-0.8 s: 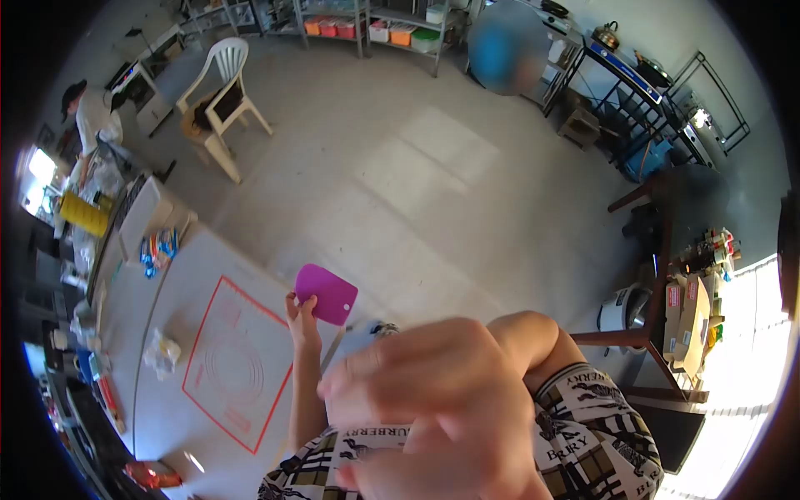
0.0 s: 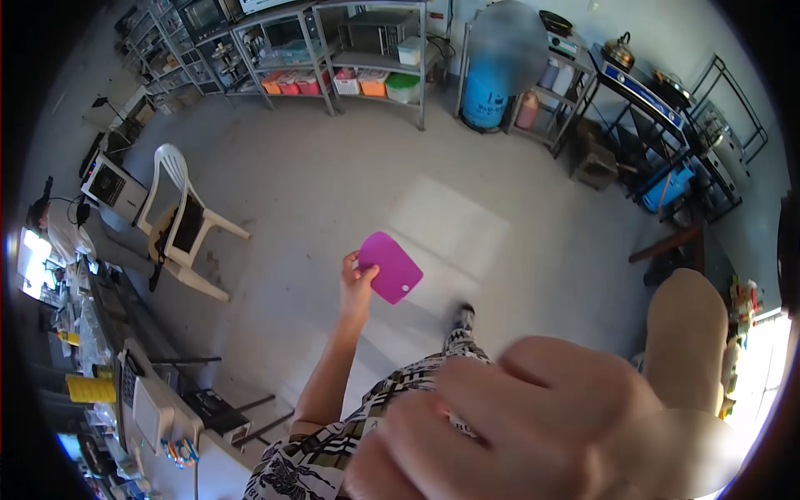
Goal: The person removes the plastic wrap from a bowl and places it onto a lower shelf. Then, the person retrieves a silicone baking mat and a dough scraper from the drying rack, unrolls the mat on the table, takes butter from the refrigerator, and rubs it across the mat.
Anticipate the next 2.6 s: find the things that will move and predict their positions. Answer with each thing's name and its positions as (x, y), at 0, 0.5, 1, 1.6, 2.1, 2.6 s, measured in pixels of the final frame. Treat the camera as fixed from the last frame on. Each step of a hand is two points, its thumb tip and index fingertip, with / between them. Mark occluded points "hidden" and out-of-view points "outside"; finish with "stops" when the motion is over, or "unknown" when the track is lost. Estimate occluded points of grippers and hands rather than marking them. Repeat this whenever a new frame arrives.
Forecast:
purple dough scraper: (390, 267) (366, 135) (307, 88) (321, 56) (319, 56) (310, 58)
left hand: (372, 267)/(360, 253) (354, 136)/(342, 135) (298, 89)/(291, 89) (314, 57)/(309, 59) (313, 56)/(307, 59) (303, 58)/(298, 61)
right hand: (421, 420)/(335, 383) (442, 11)/(417, 3) (361, 65)/(361, 68) (387, 35)/(386, 45) (392, 34)/(384, 43) (386, 38)/(378, 43)

